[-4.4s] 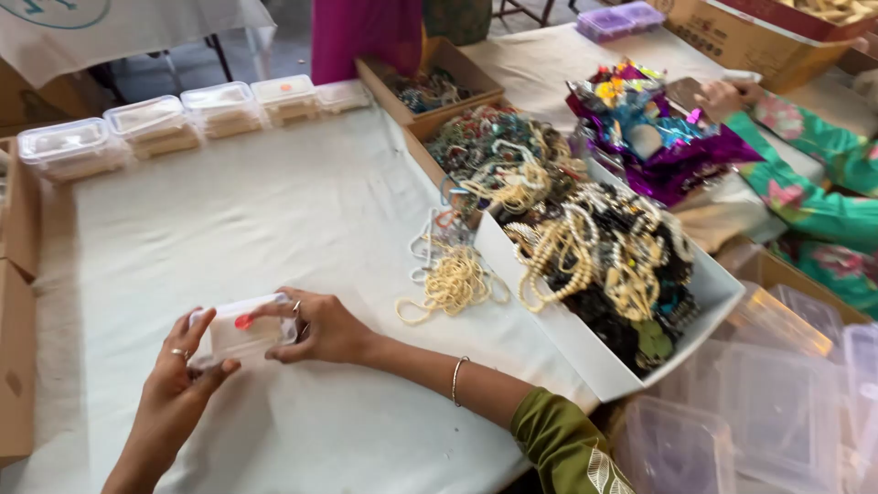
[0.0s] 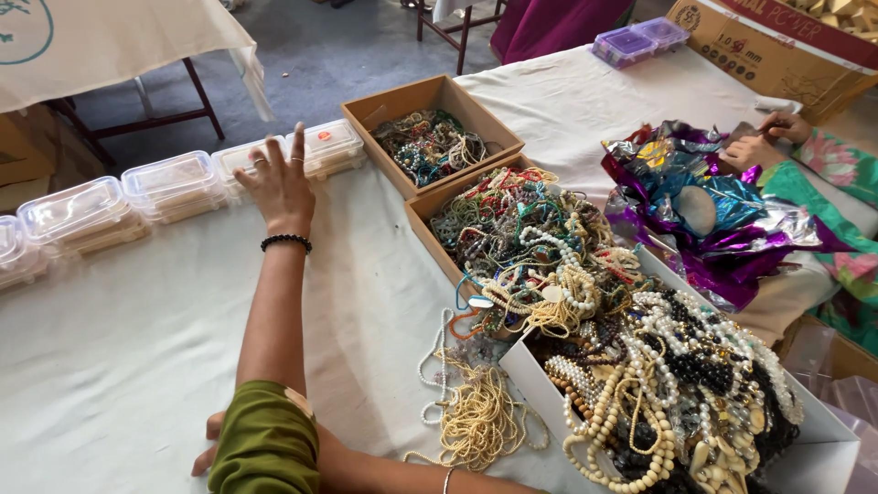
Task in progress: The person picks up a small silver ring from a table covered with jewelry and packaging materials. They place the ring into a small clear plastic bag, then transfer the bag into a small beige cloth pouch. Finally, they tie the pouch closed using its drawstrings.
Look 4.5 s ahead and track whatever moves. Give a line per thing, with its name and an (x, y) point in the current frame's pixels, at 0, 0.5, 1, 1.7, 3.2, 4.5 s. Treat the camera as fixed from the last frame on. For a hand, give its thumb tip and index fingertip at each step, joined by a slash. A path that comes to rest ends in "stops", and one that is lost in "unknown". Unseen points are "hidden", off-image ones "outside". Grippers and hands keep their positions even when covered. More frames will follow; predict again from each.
grey beaded strand: hidden hidden hidden hidden outside (448, 433)
blue cord necklace: (471, 292) (471, 292) (471, 292) hidden (433, 432) (502, 474)
left hand: (289, 177)/(297, 126) (297, 169)/(308, 144) (365, 142)/(361, 115) (494, 348)/(492, 336) outside outside

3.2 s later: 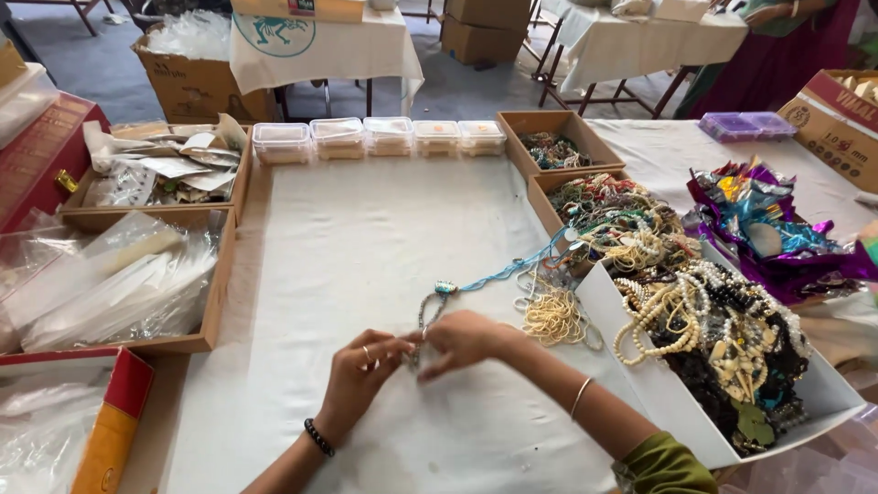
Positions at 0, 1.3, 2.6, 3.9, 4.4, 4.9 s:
small white string jewelry piece: (414, 353) (376, 340) (405, 334) (394, 333) (406, 343) (396, 324)
grey beaded strand: (434, 301) (520, 282) (509, 302) stops
blue cord necklace: (514, 268) (566, 240) stops
left hand: (404, 363)/(412, 352) (389, 343)/(397, 338) (393, 337)/(418, 334) (362, 334)/(400, 314) (399, 331)/(411, 352) (368, 320)/(400, 311)
right hand: (425, 367)/(415, 339) (510, 267)/(518, 264) (406, 354)/(393, 324) (422, 338)/(420, 329) (421, 333)/(418, 326) (416, 339)/(419, 331)

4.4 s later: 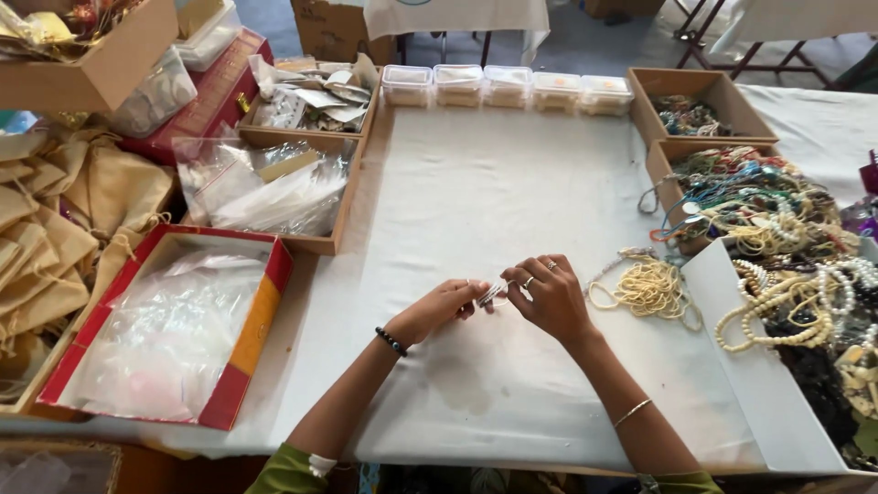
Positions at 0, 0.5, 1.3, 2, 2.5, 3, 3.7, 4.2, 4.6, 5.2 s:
small white string jewelry piece: (491, 292) (485, 273) (482, 289) (488, 285) (485, 288) (487, 286) (493, 284) (494, 281) (494, 279) (499, 275)
small clear plastic bag: hidden hidden hidden hidden hidden hidden hidden hidden (192, 260) (228, 248)
left hand: (487, 280)/(494, 303) (459, 263)/(491, 260) (489, 300)/(487, 301) (493, 293)/(492, 293) (488, 297)/(490, 287) (483, 293)/(477, 284) (310, 214)/(277, 201) (299, 217)/(228, 216) (300, 221)/(230, 215) (292, 227)/(245, 212)
right hand: (508, 285)/(507, 278) (501, 291)/(505, 284) (495, 291)/(502, 278) (497, 291)/(497, 259) (494, 295)/(491, 274) (501, 288)/(497, 292) (504, 274)/(488, 281) (504, 278)/(487, 278) (506, 278)/(487, 276) (512, 274)/(490, 271)

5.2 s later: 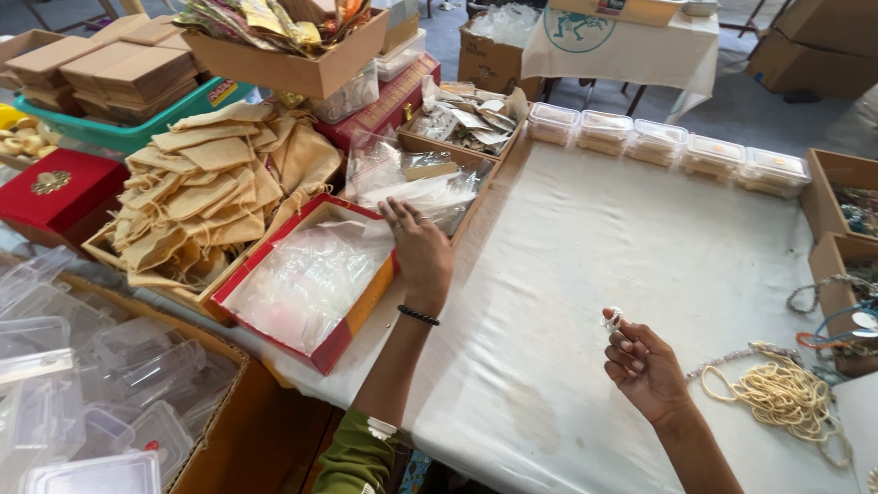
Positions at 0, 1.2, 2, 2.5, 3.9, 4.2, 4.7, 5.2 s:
small white string jewelry piece: (612, 321) (620, 316) (629, 318) (636, 314) (621, 326) (626, 327) (630, 326) (622, 328)
small clear plastic bag: (380, 228) (508, 243) (599, 358) (605, 342) (595, 337) (603, 329) (588, 321) (604, 340)
left hand: (433, 224)/(402, 202) (519, 244)/(519, 212) (581, 317)/(589, 313) (587, 337)/(593, 338) (594, 334)/(591, 329) (596, 336)/(595, 332) (595, 366)/(590, 278) (595, 383)/(613, 320)
right hand: (627, 324)/(604, 315) (638, 324)/(624, 318) (617, 336)/(628, 330) (622, 328)/(633, 325) (595, 336)/(610, 331) (602, 332)/(619, 336) (601, 334)/(623, 335) (591, 335)/(605, 329)

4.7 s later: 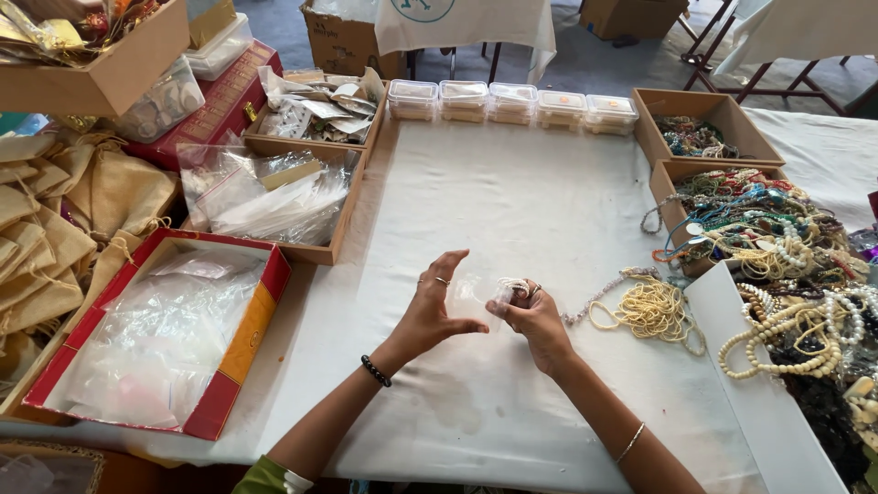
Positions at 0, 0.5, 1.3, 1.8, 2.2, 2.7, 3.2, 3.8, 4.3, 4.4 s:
small white string jewelry piece: (513, 288) (507, 292) (498, 296) (494, 297) (492, 298) (512, 296) (519, 292) (498, 299) (486, 305) (486, 305)
small clear plastic bag: (475, 294) (493, 308) (488, 320) (493, 330) (490, 324) (482, 303) stops
left hand: (489, 336)/(466, 252) (494, 350)/(495, 288) (492, 356)/(494, 303) (499, 361)/(496, 313) (500, 359)/(492, 304) (488, 328)/(477, 281) (487, 329)/(475, 282) (497, 340)/(483, 288) stops
right hand: (490, 303)/(509, 297) (481, 306)/(493, 296) (473, 322)/(489, 306) (496, 309)/(493, 307) (478, 324)/(492, 312) (500, 310)/(504, 306) (518, 297)/(521, 288) (498, 301)/(497, 295) (493, 308)/(493, 295) (493, 308)/(493, 292)

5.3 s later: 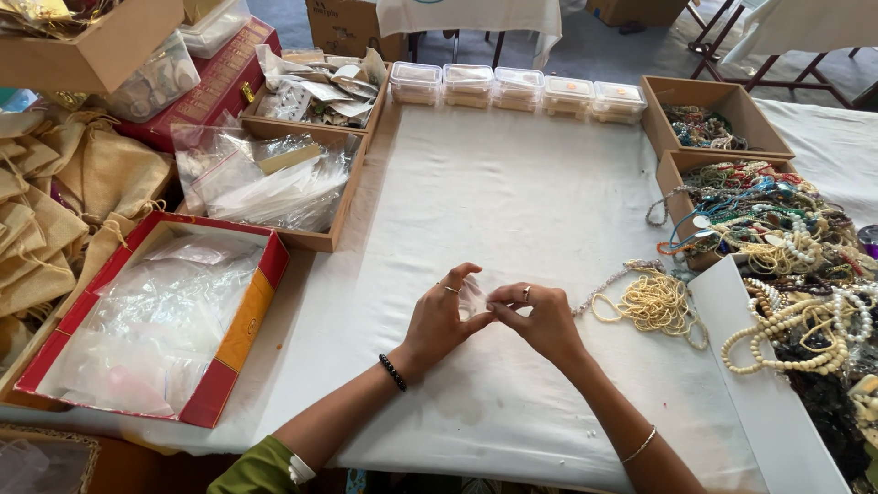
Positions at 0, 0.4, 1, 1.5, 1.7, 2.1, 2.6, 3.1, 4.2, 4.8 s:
small white string jewelry piece: (473, 302) (492, 304) (485, 311) (486, 301) (486, 300) (487, 295) (488, 301) (511, 287) (499, 282) (535, 270)
small clear plastic bag: (473, 298) (492, 299) (487, 303) (486, 292) (487, 296) (487, 294) (487, 301) (508, 288) (498, 282) (535, 270)
beige drawstring pouch: hidden hidden hidden hidden hidden hidden hidden hidden outside (486, 272)
left hand: (498, 314)/(474, 267) (487, 296)/(492, 292) (471, 278)/(491, 287) (472, 283)/(483, 276) (470, 286)/(487, 279) (467, 278)/(486, 279) (471, 288)/(480, 275) (461, 281)/(469, 277) (101, 186)/(38, 188) (440, 248)/(454, 229)
right hand: (493, 309)/(492, 297) (498, 291)/(502, 274) (508, 280)/(498, 282) (509, 288)/(503, 276) (515, 288)/(507, 278) (516, 288)/(505, 289) (502, 310)/(496, 288) (525, 278)/(518, 277) (512, 275)/(511, 275) (549, 270)/(542, 266)

